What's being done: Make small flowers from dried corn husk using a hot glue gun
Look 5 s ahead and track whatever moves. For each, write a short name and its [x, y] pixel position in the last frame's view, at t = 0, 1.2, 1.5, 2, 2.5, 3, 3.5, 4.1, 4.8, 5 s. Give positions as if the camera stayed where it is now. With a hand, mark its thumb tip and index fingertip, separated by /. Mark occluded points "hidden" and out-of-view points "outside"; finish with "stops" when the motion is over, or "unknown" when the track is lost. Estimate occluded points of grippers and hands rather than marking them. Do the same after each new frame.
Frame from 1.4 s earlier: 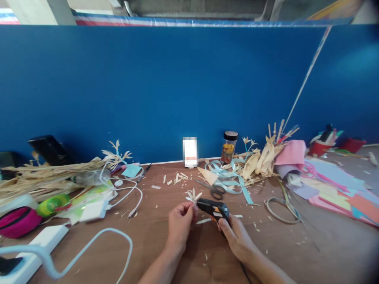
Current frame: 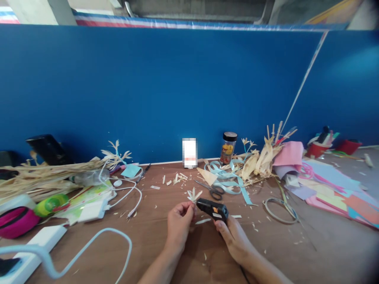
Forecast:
black hot glue gun: [214, 211] [215, 210] [214, 210] [216, 209] [256, 196] [287, 215] [289, 218] stops
small corn husk flower: [193, 197] [193, 197] [193, 197] [193, 198] [189, 196] [189, 195] [186, 194] [186, 194] [189, 196] [193, 197]
small corn husk strip: [203, 222] [203, 222] [203, 222] [203, 222] [203, 222] [203, 222] [201, 221] [201, 227] [203, 209] [202, 201]
left hand: [194, 204]/[196, 208] [194, 205]/[196, 207] [195, 205]/[196, 207] [195, 206]/[196, 208] [191, 204]/[192, 206] [191, 204]/[192, 205] [189, 202]/[189, 202] [190, 202]/[190, 202] [192, 203]/[193, 205] [195, 205]/[196, 207]
right hand: [218, 219]/[215, 224] [217, 220]/[211, 210] [217, 219]/[210, 212] [219, 218]/[215, 223] [262, 211]/[259, 197] [291, 224]/[297, 221] [206, 215]/[206, 216] [209, 219]/[207, 222] [205, 208]/[202, 211] [201, 205]/[202, 207]

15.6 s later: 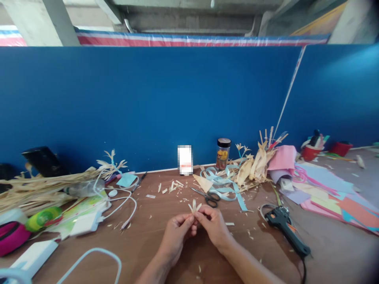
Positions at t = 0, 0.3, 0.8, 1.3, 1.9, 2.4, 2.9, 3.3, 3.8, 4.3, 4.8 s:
right hand: [196, 212]/[195, 221] [197, 212]/[192, 219] [195, 214]/[190, 218] [195, 214]/[192, 217] [198, 210]/[193, 216] [197, 211]/[192, 214] stops

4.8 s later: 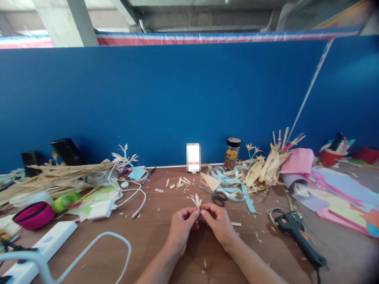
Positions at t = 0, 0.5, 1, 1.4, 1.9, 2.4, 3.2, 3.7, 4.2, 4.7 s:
left hand: [199, 211]/[202, 212] [200, 211]/[202, 213] [200, 211]/[201, 214] [200, 211]/[200, 215] [201, 213]/[201, 216] [201, 213]/[202, 214] [200, 212]/[201, 213] [199, 212]/[201, 212] [198, 211]/[198, 215] [202, 214]/[200, 221]

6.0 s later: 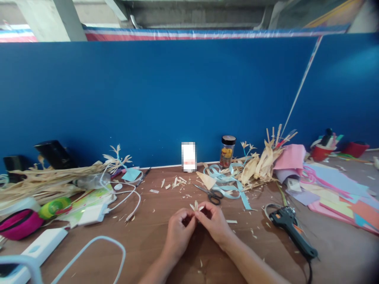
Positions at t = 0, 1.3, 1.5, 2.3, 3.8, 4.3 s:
right hand: [196, 211]/[197, 213] [202, 207]/[201, 204] [202, 209]/[201, 208] [201, 209]/[198, 211] [200, 210]/[199, 206] [200, 212]/[199, 210]

